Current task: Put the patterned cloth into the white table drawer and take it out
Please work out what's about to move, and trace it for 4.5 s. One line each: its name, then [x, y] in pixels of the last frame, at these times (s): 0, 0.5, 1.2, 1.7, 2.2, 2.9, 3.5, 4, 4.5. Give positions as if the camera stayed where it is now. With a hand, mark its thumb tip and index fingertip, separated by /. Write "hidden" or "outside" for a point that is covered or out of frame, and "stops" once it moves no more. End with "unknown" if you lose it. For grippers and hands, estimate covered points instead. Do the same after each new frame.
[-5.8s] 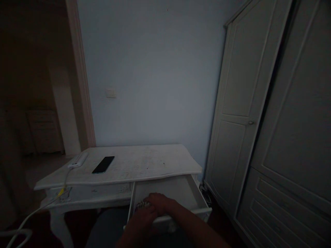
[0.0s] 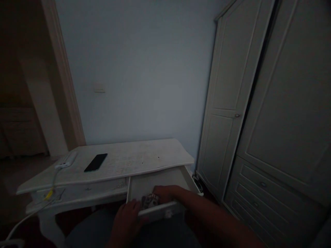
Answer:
patterned cloth: [149, 200] [170, 191] [165, 186] [161, 185] [160, 185] [158, 185] [155, 188] [151, 191] [147, 194]
right hand: [160, 204]/[157, 203] [179, 198]/[170, 186] [167, 189]/[166, 183] [162, 188]/[161, 181] [160, 188]/[159, 182] [159, 191]/[159, 182] [157, 192]/[156, 184] [153, 197]/[152, 186] [151, 199]/[148, 191]

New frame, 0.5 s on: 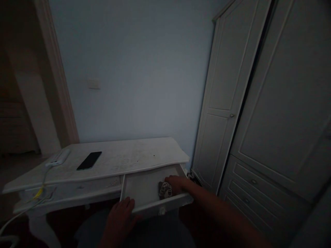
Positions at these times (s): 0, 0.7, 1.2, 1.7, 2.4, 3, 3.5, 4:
patterned cloth: [165, 189] [160, 184] [156, 184] [155, 183] [153, 184] [150, 186] [146, 190] [142, 193]
right hand: [173, 196]/[165, 184] [162, 188]/[161, 182] [157, 187]/[157, 180] [155, 187]/[155, 181] [154, 189]/[154, 181] [152, 191]/[151, 183] [148, 196]/[147, 185] [145, 198]/[143, 190]

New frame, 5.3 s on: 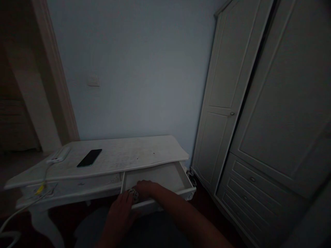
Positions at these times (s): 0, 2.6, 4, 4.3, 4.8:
patterned cloth: [133, 194] [162, 189] [133, 194] [141, 194] [139, 194]
left hand: [134, 208]/[133, 197] [133, 210]/[134, 197] [132, 207]/[134, 189] [132, 209]/[135, 194] [132, 207]/[134, 188]
right hand: [135, 201]/[133, 194] [172, 193]/[166, 190] [132, 204]/[131, 206] [148, 203]/[143, 199] [141, 202]/[137, 201]

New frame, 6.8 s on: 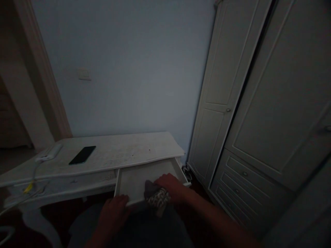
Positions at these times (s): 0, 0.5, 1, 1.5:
patterned cloth: [157, 196] [127, 208] [167, 192] [139, 205]
left hand: [127, 207]/[129, 200] [123, 209]/[128, 208] [130, 206]/[130, 200] [123, 209]/[129, 203]
right hand: [160, 200]/[155, 187] [132, 212]/[131, 194] [168, 198]/[166, 183] [142, 213]/[139, 193]

